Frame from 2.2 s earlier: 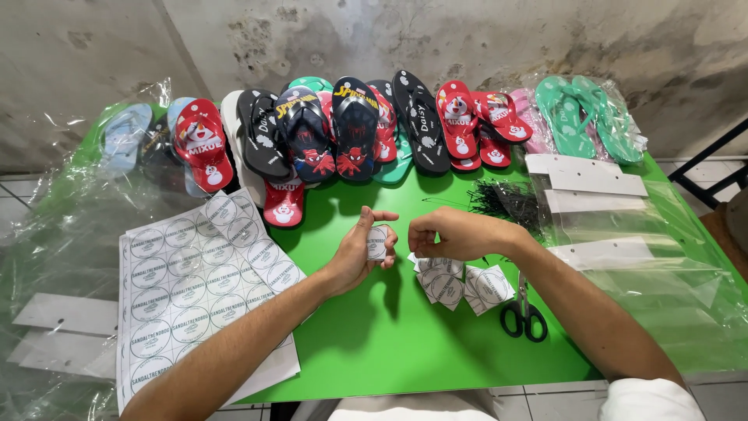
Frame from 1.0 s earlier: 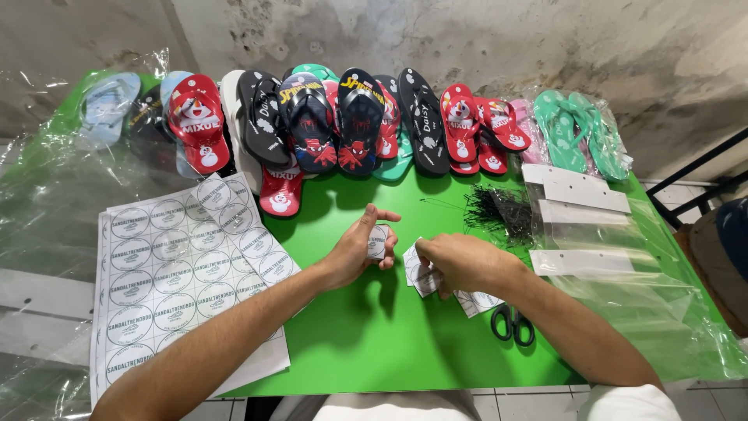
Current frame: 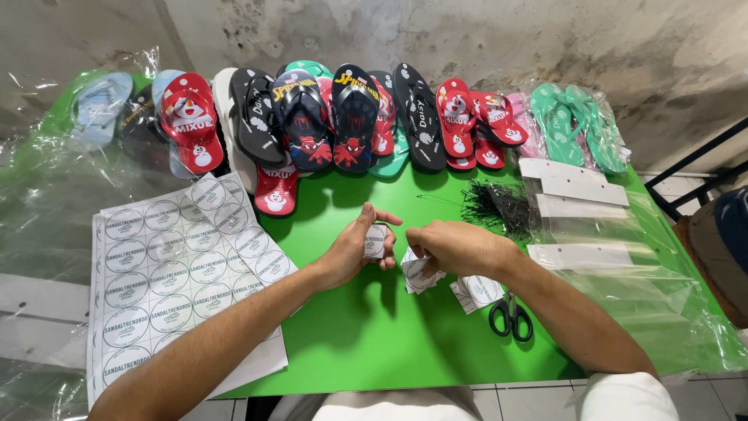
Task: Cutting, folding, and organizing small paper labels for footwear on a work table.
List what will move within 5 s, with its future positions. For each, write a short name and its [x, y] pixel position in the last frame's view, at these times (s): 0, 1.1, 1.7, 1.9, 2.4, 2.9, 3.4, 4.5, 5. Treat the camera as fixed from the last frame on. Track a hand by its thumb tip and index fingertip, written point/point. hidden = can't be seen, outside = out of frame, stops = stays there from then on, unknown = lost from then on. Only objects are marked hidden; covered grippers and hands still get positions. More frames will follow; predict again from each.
right hand: [428, 279]/[422, 254] [399, 232]/[399, 223] [396, 228]/[400, 227] [398, 229]/[401, 226] [397, 239]/[400, 227] [392, 241]/[392, 224] [383, 261]/[381, 229] [440, 278]/[433, 236] [431, 253]/[431, 239]

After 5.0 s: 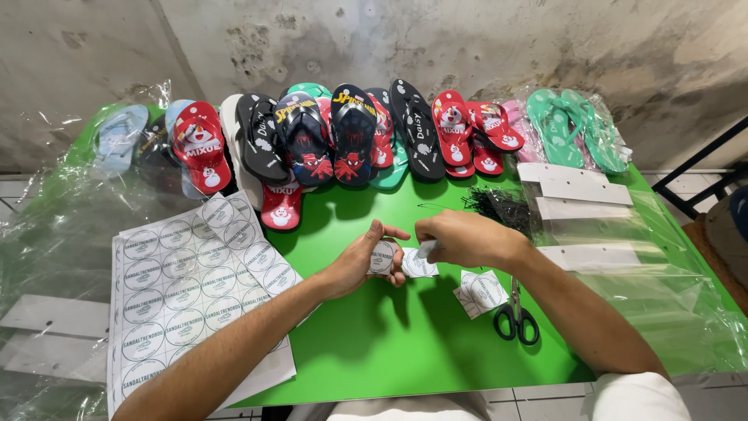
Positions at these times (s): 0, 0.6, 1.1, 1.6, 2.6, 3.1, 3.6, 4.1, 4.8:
left hand: [379, 218]/[407, 238] [382, 218]/[408, 244] [380, 221]/[405, 241] [372, 213]/[403, 231] [381, 215]/[409, 236] [378, 220]/[401, 240] [371, 217]/[385, 248] [367, 212]/[396, 223] [368, 212]/[398, 225]
right hand: [432, 261]/[431, 247] [395, 251]/[393, 247] [393, 254]/[394, 232] [433, 278]/[425, 246] [400, 252]/[406, 243] [395, 255]/[395, 235] [379, 275]/[386, 248] [414, 246]/[415, 226] [415, 267]/[412, 243]

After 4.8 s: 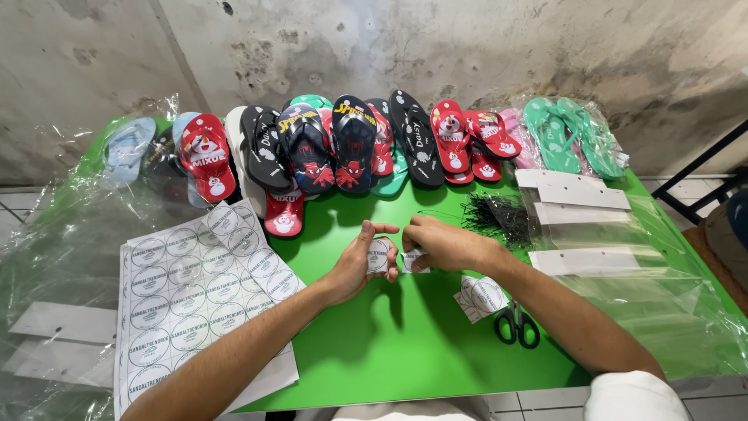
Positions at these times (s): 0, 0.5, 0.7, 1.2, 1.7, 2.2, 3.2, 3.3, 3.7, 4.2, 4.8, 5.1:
small bunch of cut paper labels: [414, 260] [417, 254] [414, 232] [394, 249] hidden hidden hidden hidden hidden hidden hidden hidden
small bunch of cut paper labels: [480, 297] [480, 297] [480, 297] [480, 297] [480, 297] [480, 297] [478, 303] [475, 303] [416, 277] [419, 283] [431, 297] [431, 297]
square white paper label: hidden hidden hidden hidden hidden hidden hidden hidden hidden [408, 276] [415, 238] [407, 254]
left hand: [368, 219]/[398, 232] [368, 219]/[399, 233] [369, 219]/[400, 240] [374, 223]/[409, 235] [367, 224]/[404, 244] [363, 214]/[391, 238] [367, 217]/[399, 233] [368, 218]/[400, 233] [357, 215]/[391, 228] stops
right hand: [415, 273]/[411, 250] [419, 266]/[411, 241] [412, 242]/[413, 229] [388, 249]/[386, 237] [384, 255]/[385, 242] [379, 273]/[385, 250] [480, 304]/[454, 268] [472, 298]/[450, 266] [403, 281]/[408, 256] [406, 297]/[404, 267] [402, 250]/[399, 246] [398, 237]/[395, 230]

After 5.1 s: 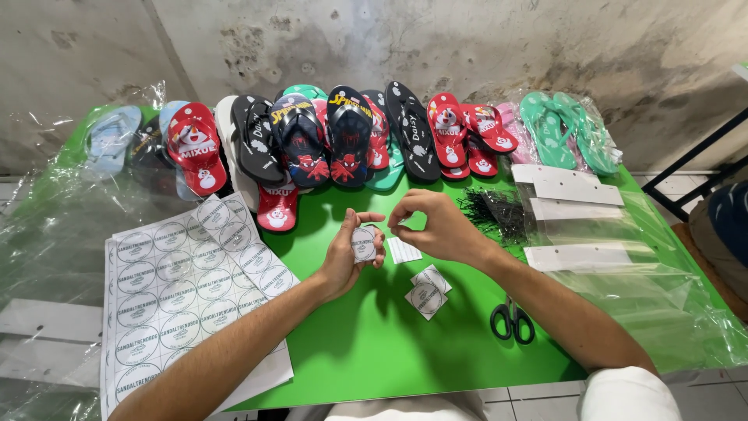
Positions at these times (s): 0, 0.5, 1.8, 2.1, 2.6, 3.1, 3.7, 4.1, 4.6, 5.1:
square white paper label: [403, 249] hidden [403, 248] [403, 250] [405, 246] [388, 241] [390, 233] [387, 239] [378, 247] hidden
left hand: [349, 207]/[381, 218] [354, 212]/[389, 229] [360, 216]/[386, 223] [359, 211]/[384, 224] [366, 220]/[375, 212] [367, 215]/[382, 225] [381, 230]/[380, 228] [373, 220]/[391, 224] [366, 218]/[394, 235] [369, 217]/[385, 222]
right hand: [394, 232]/[392, 225] [381, 249]/[387, 257] [406, 246]/[398, 230] [403, 269]/[402, 238] [406, 260]/[402, 233] [390, 242]/[389, 242] [417, 220]/[395, 216] [396, 230]/[388, 226] [377, 251]/[379, 235] [378, 279]/[385, 244]

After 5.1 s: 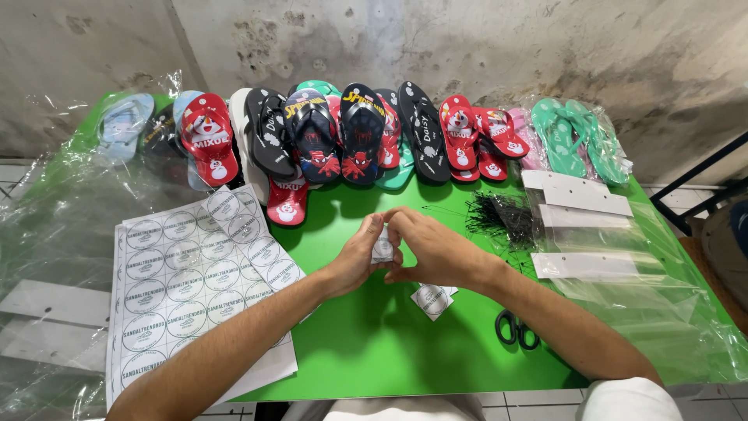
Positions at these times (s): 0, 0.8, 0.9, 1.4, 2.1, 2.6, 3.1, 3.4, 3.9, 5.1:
small bunch of cut paper labels: [434, 299] [424, 285] [421, 278] [414, 257] [412, 228] [416, 244] [413, 251] [415, 238] [414, 247] [388, 239]
left hand: [380, 215]/[394, 221] [385, 236]/[397, 223] [382, 238]/[397, 223] [384, 228]/[397, 228] [406, 251]/[406, 240] [393, 238]/[395, 232] [391, 232]/[393, 225] [391, 232]/[392, 222] [381, 231]/[395, 221] [359, 210]/[393, 221]
right hand: [386, 277]/[395, 242] [424, 297]/[420, 277] [418, 287]/[417, 272] [407, 251]/[401, 242] [416, 221]/[414, 209] [417, 241]/[412, 234] [404, 246]/[415, 260] [406, 230]/[413, 247] [418, 244]/[415, 255] [399, 238]/[396, 229]

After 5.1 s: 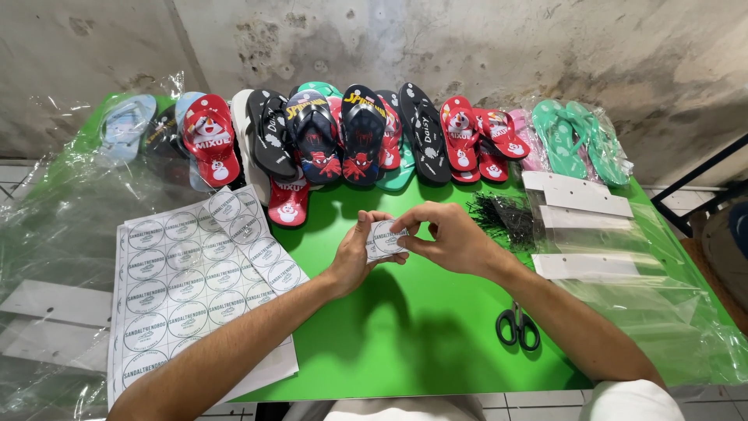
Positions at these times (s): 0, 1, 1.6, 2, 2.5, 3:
stack of white paper labels: [385, 240] [378, 244] [379, 244] [385, 245] [347, 234] [317, 243]
left hand: [360, 210]/[393, 221] [370, 209]/[398, 212] [376, 206]/[390, 211] [389, 222]/[388, 209] [345, 235]/[349, 221] [306, 244]/[307, 228]
right hand: [400, 239]/[396, 229] [379, 261]/[385, 248] [381, 259]/[381, 245] [384, 256]/[390, 241] [382, 265]/[386, 239] [381, 266]/[386, 242]

